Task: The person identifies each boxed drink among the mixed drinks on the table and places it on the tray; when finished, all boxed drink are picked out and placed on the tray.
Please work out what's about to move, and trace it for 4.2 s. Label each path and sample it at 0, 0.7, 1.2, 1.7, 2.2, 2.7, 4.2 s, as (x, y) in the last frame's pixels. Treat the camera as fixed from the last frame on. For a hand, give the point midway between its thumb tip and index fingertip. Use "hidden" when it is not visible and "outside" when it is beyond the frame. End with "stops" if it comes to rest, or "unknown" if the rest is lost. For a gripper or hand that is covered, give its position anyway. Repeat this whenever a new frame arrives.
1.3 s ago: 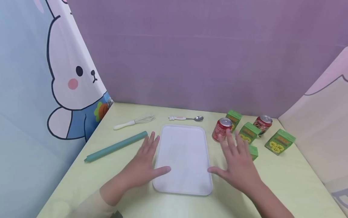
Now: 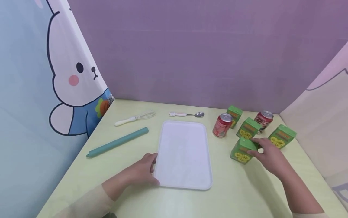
green drink carton: (243, 150) (220, 132) (196, 126) (181, 125) (175, 123) stops
right hand: (248, 145) (226, 127) (198, 121) (182, 119) (176, 117) (175, 117) (245, 100)

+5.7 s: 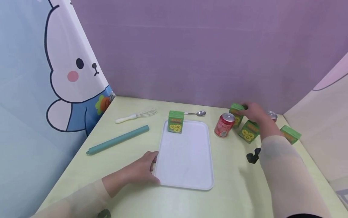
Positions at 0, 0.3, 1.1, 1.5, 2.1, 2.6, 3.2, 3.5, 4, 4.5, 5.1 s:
green drink carton: (237, 114) (239, 106) (227, 95) (206, 110) (197, 125) stops
right hand: (238, 109) (241, 100) (230, 87) (209, 103) (198, 119) (199, 122) (199, 122) (202, 117) (231, 101) (254, 109) (253, 124)

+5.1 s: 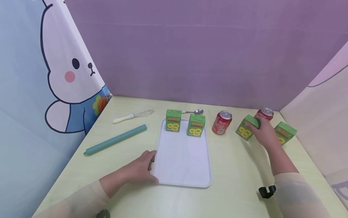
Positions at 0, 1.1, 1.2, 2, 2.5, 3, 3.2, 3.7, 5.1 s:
green drink carton: (247, 128) (246, 122) (245, 120) (225, 119) (197, 129) (180, 135) (175, 137) (172, 139) (173, 140)
right hand: (249, 120) (249, 115) (249, 113) (225, 112) (195, 123) (177, 130) (173, 131) (170, 133) (249, 90)

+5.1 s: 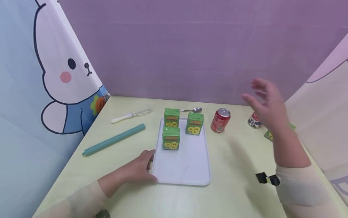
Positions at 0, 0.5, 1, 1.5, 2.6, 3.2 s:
green drink carton: (272, 134) (272, 134) (272, 134) (279, 131) (255, 126) (215, 134)
right hand: (247, 88) (294, 92) (292, 113) (286, 122) (258, 116) (215, 128)

